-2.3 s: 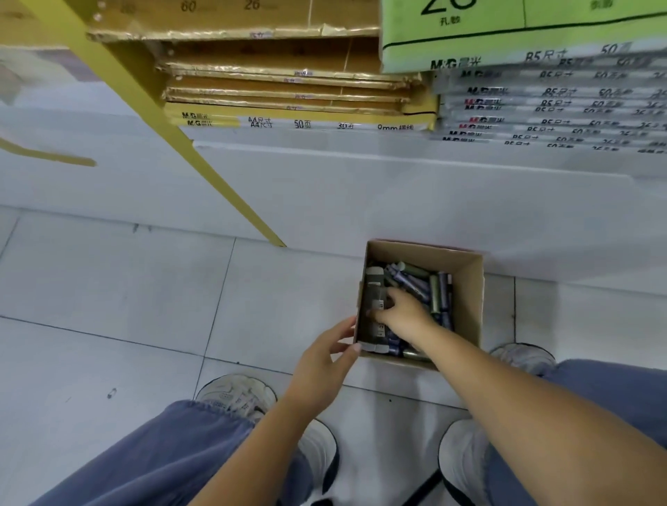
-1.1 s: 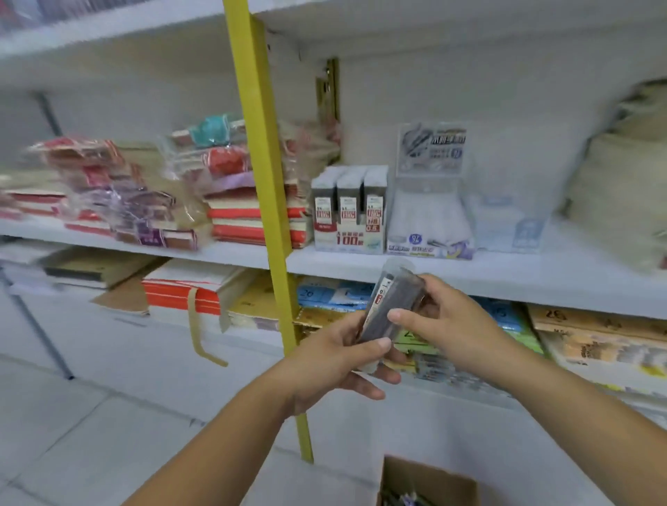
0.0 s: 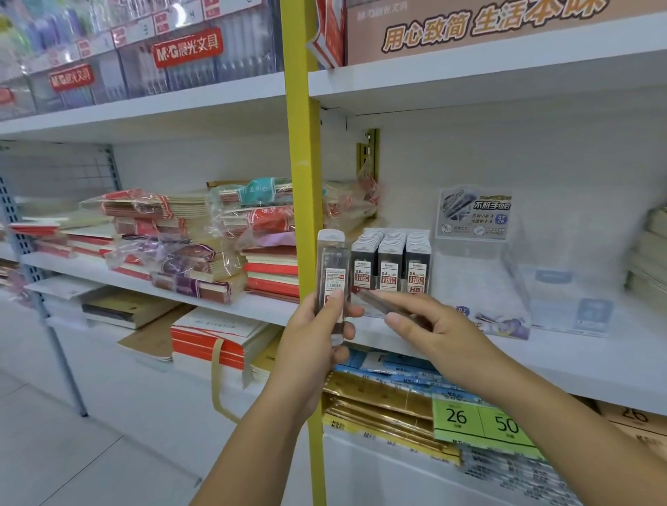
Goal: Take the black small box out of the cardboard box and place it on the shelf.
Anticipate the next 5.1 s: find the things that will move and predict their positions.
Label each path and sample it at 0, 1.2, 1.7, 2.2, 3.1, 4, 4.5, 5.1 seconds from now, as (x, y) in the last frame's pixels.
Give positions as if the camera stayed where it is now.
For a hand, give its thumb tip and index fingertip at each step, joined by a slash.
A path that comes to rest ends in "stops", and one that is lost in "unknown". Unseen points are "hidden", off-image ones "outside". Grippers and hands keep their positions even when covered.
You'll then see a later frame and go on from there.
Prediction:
small black pencil-lead box: (379, 305) (422, 255) (417, 270) hidden hidden hidden hidden hidden
small black pencil-lead box: (333, 289) (352, 287) (360, 286) (380, 291) (408, 292) (411, 266) stops
small black pencil-lead box: (329, 261) (343, 274) (346, 278) (363, 283) (345, 280) (345, 287) (368, 299) (407, 324)
left hand: (341, 286)/(353, 280) (354, 295)/(363, 285) (360, 294)/(366, 284) (379, 299)/(389, 289) (347, 290)/(359, 285) (343, 298)/(353, 293) (362, 310)/(375, 308) (381, 306)/(386, 287)
right hand: (384, 313)/(369, 287) (425, 245)/(427, 229) (425, 260)/(419, 234) (381, 287)/(385, 252) (403, 290)/(392, 245) (415, 262)/(411, 238) (414, 254)/(404, 232) (405, 325)/(398, 305)

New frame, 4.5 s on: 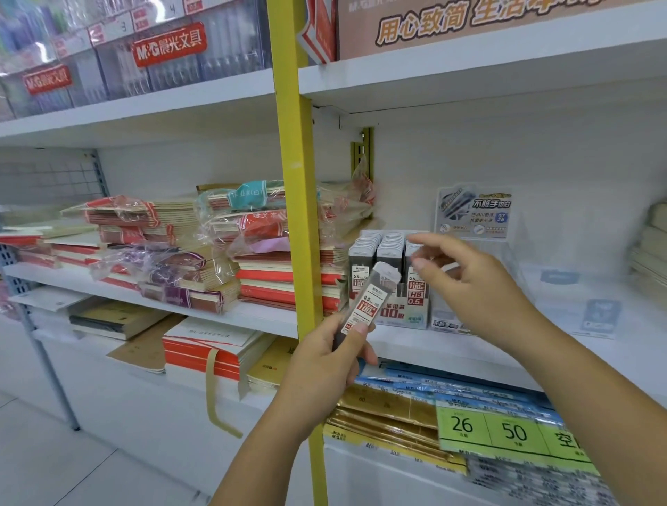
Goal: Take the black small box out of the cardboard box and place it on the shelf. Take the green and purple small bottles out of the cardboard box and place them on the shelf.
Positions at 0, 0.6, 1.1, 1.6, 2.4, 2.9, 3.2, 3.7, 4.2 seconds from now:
small black pencil-lead box: (367, 305) (409, 330) (399, 282) (435, 242) (424, 255) (415, 274) (414, 282) stops
left hand: (361, 319)/(375, 316) (381, 314)/(386, 294) (371, 288)/(365, 277) (403, 315)/(388, 268) (405, 323)/(388, 272) (403, 325)/(388, 274) (388, 351)/(384, 314) outside outside
right hand: (415, 259)/(404, 235) (408, 334)/(400, 313) (414, 279)/(411, 256) (451, 231)/(449, 209) (435, 240)/(430, 220) (421, 260)/(412, 240) (451, 292)/(437, 262) outside outside

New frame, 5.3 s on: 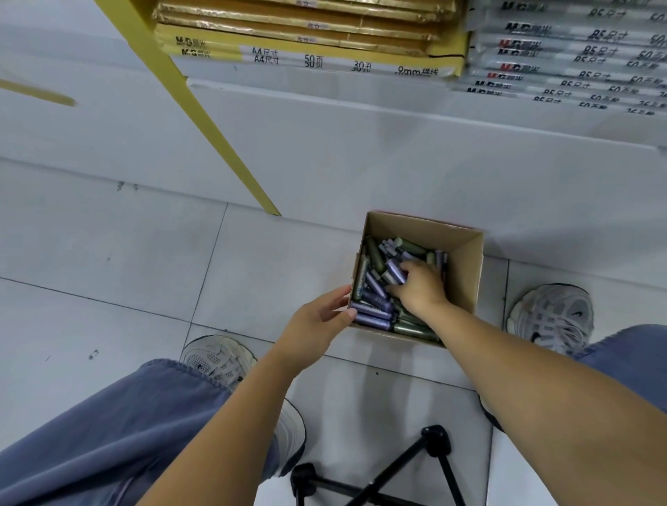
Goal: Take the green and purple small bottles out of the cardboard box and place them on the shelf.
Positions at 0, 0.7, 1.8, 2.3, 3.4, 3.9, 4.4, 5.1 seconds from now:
small purple bottle: hidden hidden (428, 296) (603, 278) hidden hidden hidden hidden
small green bottle: hidden hidden (424, 253) (623, 182) hidden hidden hidden hidden
small green bottle: hidden hidden (411, 241) (593, 151) hidden hidden hidden hidden
small green bottle: hidden hidden (383, 274) (409, 174) hidden hidden hidden hidden
left hand: (352, 308)/(355, 284) (351, 308)/(356, 283) (376, 295)/(361, 263) (418, 220)/(429, 217) unknown
right hand: (385, 289)/(397, 267) (371, 262)/(380, 245) (385, 259)/(386, 243) (533, 185)/(535, 174) unknown

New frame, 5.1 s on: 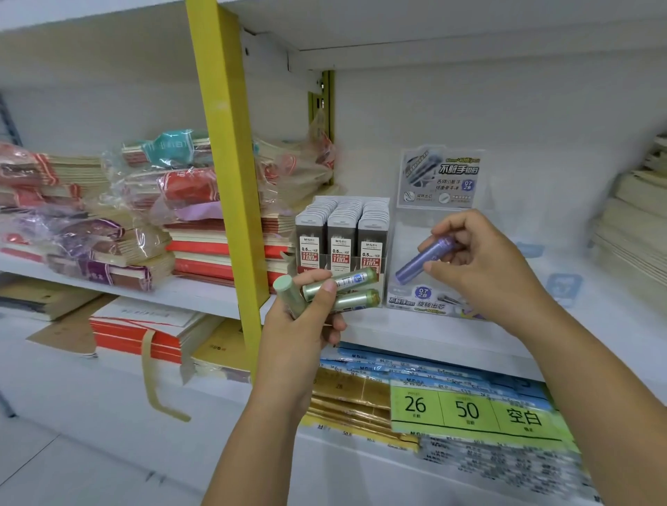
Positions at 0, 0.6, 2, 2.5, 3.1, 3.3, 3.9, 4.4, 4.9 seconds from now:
small purple bottle: (424, 260) (409, 261) stops
small green bottle: (354, 300) (354, 308) (427, 255) (435, 260) stops
small green bottle: (342, 282) (342, 288) (367, 287) (363, 292) (367, 295) (368, 295) (406, 291) (470, 234) (465, 265)
small green bottle: (290, 296) (290, 301) (328, 304) (320, 306) (322, 307) (323, 308) (350, 312) (371, 308) (388, 305)
left hand: (329, 281)/(332, 274) (333, 289)/(335, 281) (363, 289)/(359, 282) (353, 289)/(351, 281) (355, 292)/(355, 287) (358, 292)/(357, 285) (394, 302)/(398, 288) (409, 305)/(399, 298) (404, 308)/(412, 315)
right hand: (422, 263)/(430, 236) (407, 258)/(408, 236) (437, 242)/(446, 220) (440, 247)/(435, 230) (428, 266)/(428, 248) (426, 272)/(424, 252) (419, 283)/(417, 265) (478, 222)/(484, 200) (460, 257)/(467, 241)

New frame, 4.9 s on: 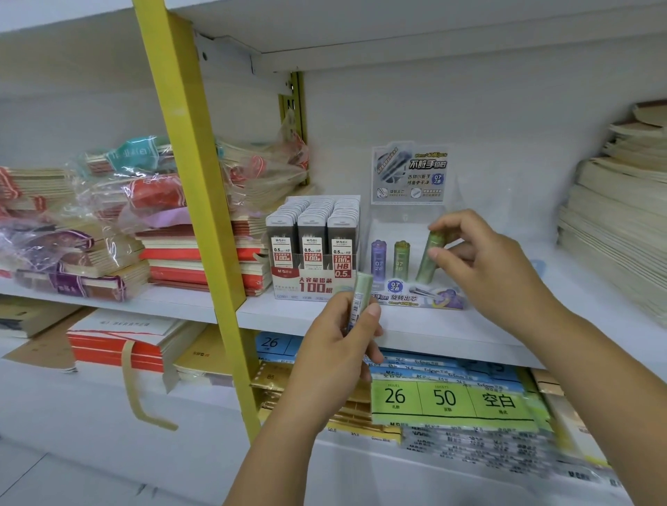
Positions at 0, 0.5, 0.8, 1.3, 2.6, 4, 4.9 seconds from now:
small green bottle: (360, 300) (379, 298) (415, 290) (415, 298) (400, 240) stops
left hand: (375, 302)/(382, 308) (390, 303)/(406, 317) (425, 312)/(434, 308) (385, 282)/(393, 283) (395, 309)/(400, 277) outside outside
right hand: (427, 250)/(430, 234) (444, 234)/(428, 225) (424, 268)/(412, 251) (396, 308)/(383, 284) (408, 217)/(388, 216) outside outside

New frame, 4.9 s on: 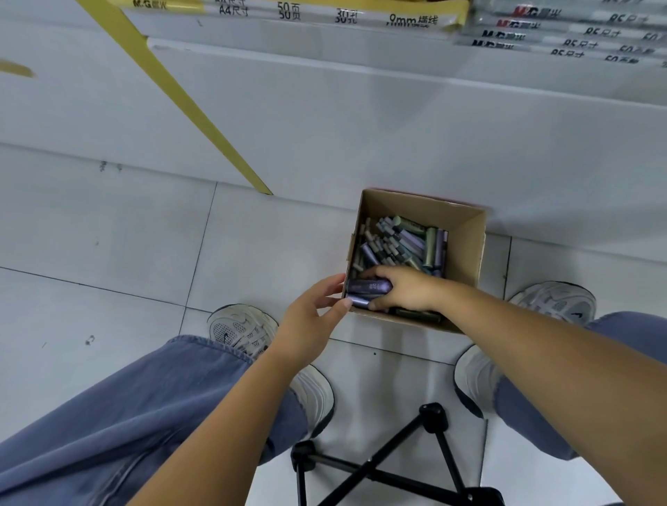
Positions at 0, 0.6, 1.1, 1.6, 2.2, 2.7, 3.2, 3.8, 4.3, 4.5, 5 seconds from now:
small purple bottle: (369, 286) (371, 286) (395, 269) (509, 182) hidden hidden hidden hidden hidden hidden hidden
left hand: (348, 297)/(350, 275) (347, 296)/(350, 273) (360, 294)/(346, 252) (501, 234)/(483, 192) unknown
right hand: (368, 308)/(358, 277) (358, 300)/(354, 283) (385, 285)/(373, 265) (491, 219)/(499, 163) unknown

